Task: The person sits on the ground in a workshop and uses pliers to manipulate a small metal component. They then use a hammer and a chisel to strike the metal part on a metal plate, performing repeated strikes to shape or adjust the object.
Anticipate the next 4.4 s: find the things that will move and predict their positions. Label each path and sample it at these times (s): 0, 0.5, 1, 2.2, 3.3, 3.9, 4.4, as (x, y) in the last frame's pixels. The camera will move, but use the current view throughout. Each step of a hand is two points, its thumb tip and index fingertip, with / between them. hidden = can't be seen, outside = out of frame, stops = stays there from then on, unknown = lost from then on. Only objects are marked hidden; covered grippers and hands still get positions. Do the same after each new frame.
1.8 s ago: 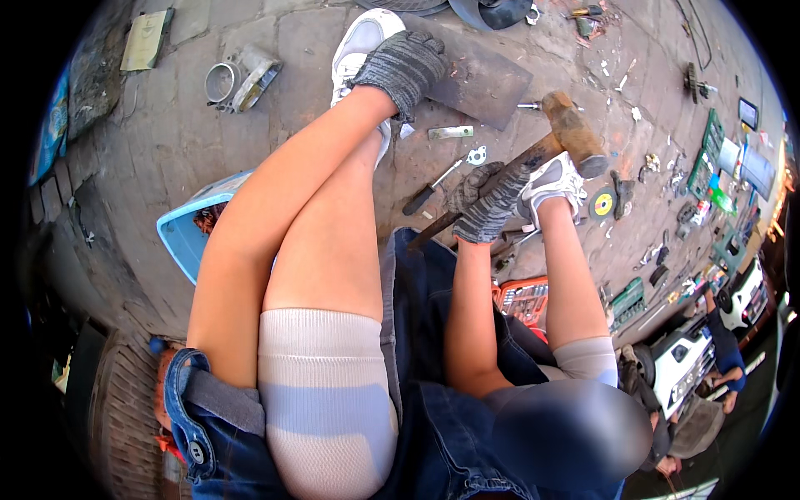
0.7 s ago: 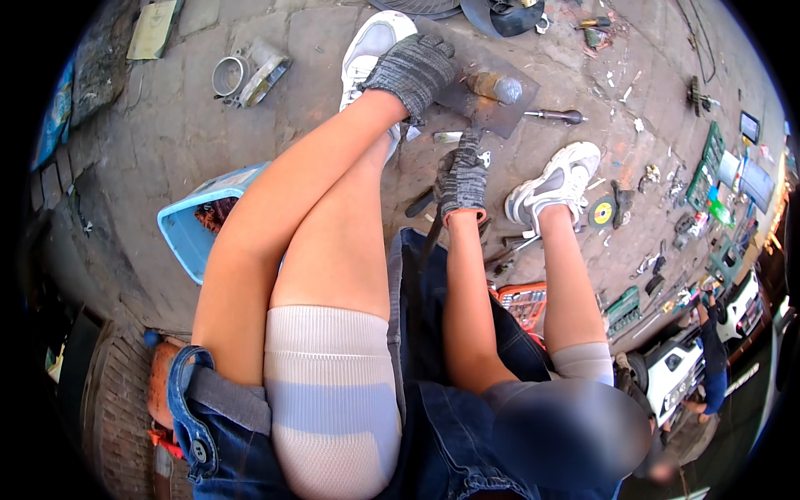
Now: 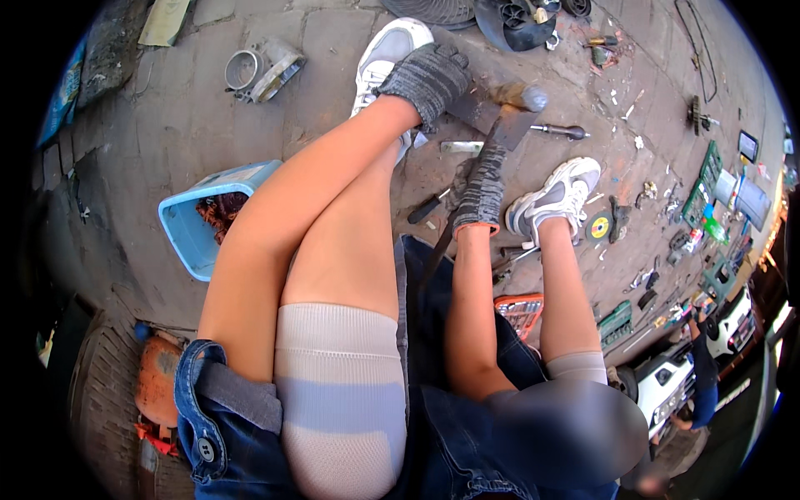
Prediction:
rusty hammer with long dark handle: (495, 140) (484, 130) (482, 127) (513, 150) (508, 189) (499, 193) (499, 193)
large screwdriver with brown handle: (558, 130) (558, 130) (558, 130) (558, 130) (558, 130) (567, 133) (579, 159)
left hand: (448, 81)/(456, 75) (445, 78)/(450, 72) (447, 78)/(452, 72) (448, 77)/(456, 72) (450, 81)/(459, 73) (473, 88)/(480, 80) (474, 115)/(485, 98)
right hand: (466, 160)/(481, 149) (473, 145)/(463, 149) (478, 134)/(459, 144) (499, 155)/(474, 164) (497, 176)/(499, 205) (574, 134)/(579, 122) (577, 170)/(581, 159)

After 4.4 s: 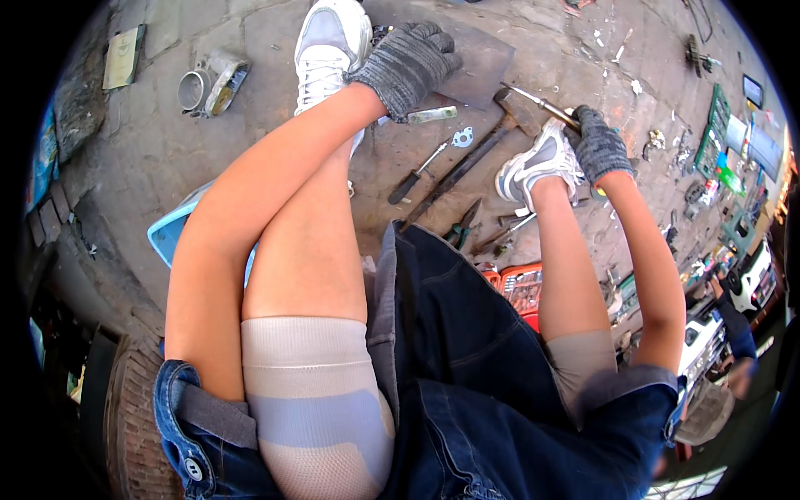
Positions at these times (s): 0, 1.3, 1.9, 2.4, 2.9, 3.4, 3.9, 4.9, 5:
large screwdriver with brown handle: (548, 106) (518, 115) (519, 119) (528, 102) (518, 105) (548, 117) (546, 114) (552, 102) (552, 102)
left hand: (439, 79)/(449, 58) (453, 96)/(470, 68) (446, 93)/(460, 66) (445, 96)/(462, 71) (444, 94)/(463, 69) (458, 84)/(466, 64) (452, 87)/(461, 54) (472, 71)/(479, 60) (471, 71)/(477, 60)
right hand: (571, 125)/(575, 112) (537, 165)/(526, 130) (521, 146)/(511, 114) (534, 133)/(529, 105) (534, 137)/(527, 110) (556, 140)/(557, 127) (549, 142)/(552, 125) (550, 128)/(542, 128) (549, 127)/(541, 128)

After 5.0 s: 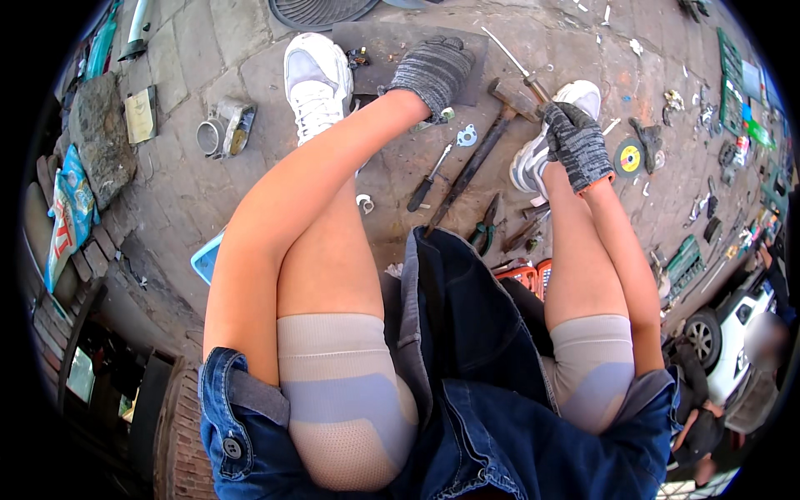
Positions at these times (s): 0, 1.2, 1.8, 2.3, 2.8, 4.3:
large screwdriver with brown handle: (531, 81) (547, 75) (551, 50) (560, 45) (581, 47) (536, 58)
small brass-colored metal component: hidden hidden hidden (534, 105) (531, 103) (514, 103)
left hand: (457, 70)/(460, 58) (467, 45)/(469, 37) (494, 68)/(494, 52) (522, 99)/(534, 77) (502, 72)/(514, 62) (500, 111)/(496, 102)
right hand: (545, 108)/(539, 111) (545, 107)/(544, 110) (542, 88)/(534, 89) (548, 108)/(528, 94) (550, 103)/(546, 94) (529, 124)/(541, 98)

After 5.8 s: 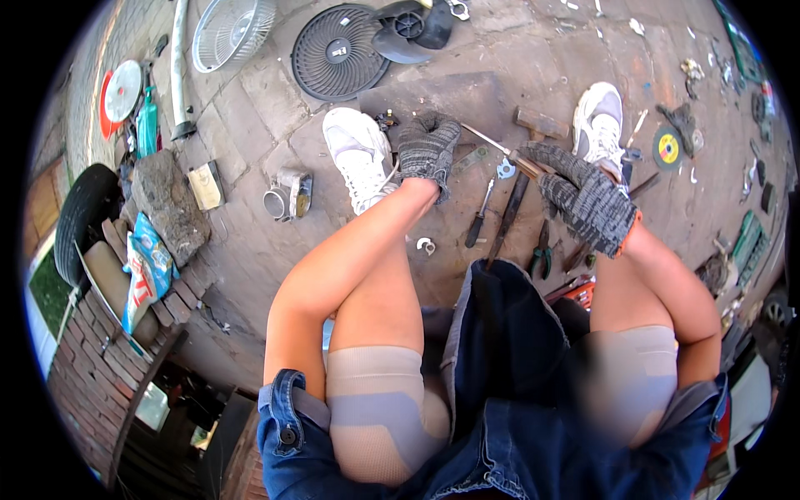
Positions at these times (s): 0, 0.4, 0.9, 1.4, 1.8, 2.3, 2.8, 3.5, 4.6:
large screwdriver with brown handle: (515, 157) (502, 159) (501, 153) (498, 151) (500, 153) (498, 149) (501, 153) (498, 154) (532, 86)
right hand: (542, 182)/(532, 161) (524, 177)/(513, 157) (521, 170)/(510, 152) (517, 168)/(508, 146) (519, 170)/(506, 155) (512, 163)/(502, 165) (520, 158)/(508, 172) (512, 166)/(505, 151) (531, 169)/(535, 125)

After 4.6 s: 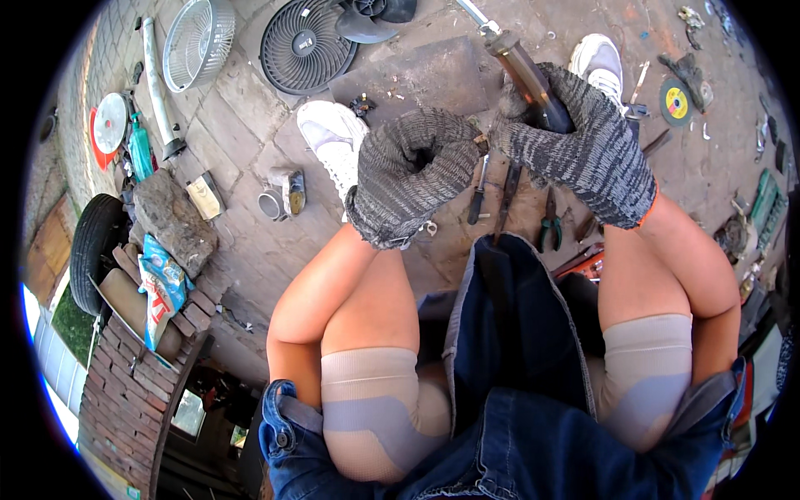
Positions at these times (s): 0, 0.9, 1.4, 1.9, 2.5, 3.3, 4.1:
large screwdriver with brown handle: (502, 45) (508, 110) (501, 114) (494, 118) (504, 68) (505, 57) (501, 105)
small brass-colored metal component: (481, 142) (438, 106) (433, 103) (428, 105) (456, 127) (490, 124) hidden
left hand: (469, 156)/(471, 141) (434, 107)/(435, 109) (427, 108)/(431, 109) (423, 109)/(427, 111) (449, 125)/(452, 130) (486, 132)/(487, 115) (433, 102)/(430, 101)
right hand: (513, 141)/(514, 89) (551, 130)/(528, 104) (546, 131)/(521, 110) (530, 138)/(511, 118) (519, 120)/(523, 100) (498, 119)/(512, 118) (520, 125)/(514, 128)

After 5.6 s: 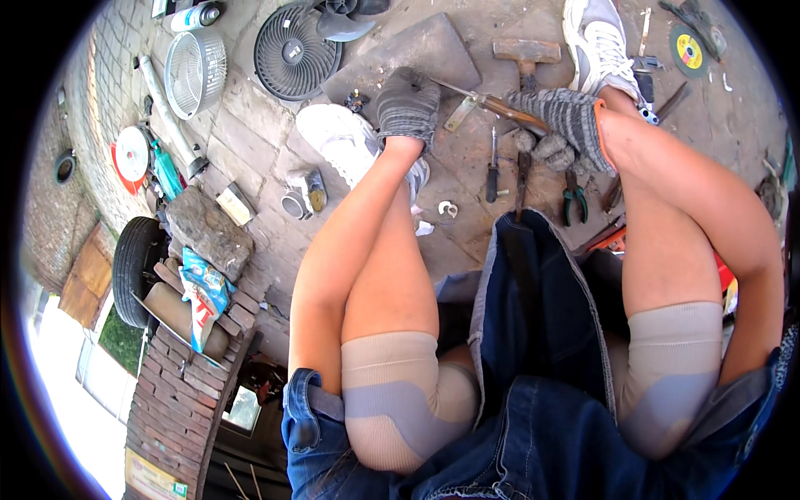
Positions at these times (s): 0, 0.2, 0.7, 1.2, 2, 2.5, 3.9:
large screwdriver with brown handle: (482, 100) (489, 88) (487, 92) (485, 91) (484, 91) (485, 93) (497, 71)
right hand: (508, 99)/(516, 131) (504, 103)/(518, 117) (508, 103)/(509, 100) (504, 113)/(515, 103) (504, 105)/(509, 100) (503, 101)/(505, 118) (534, 89)/(522, 62)

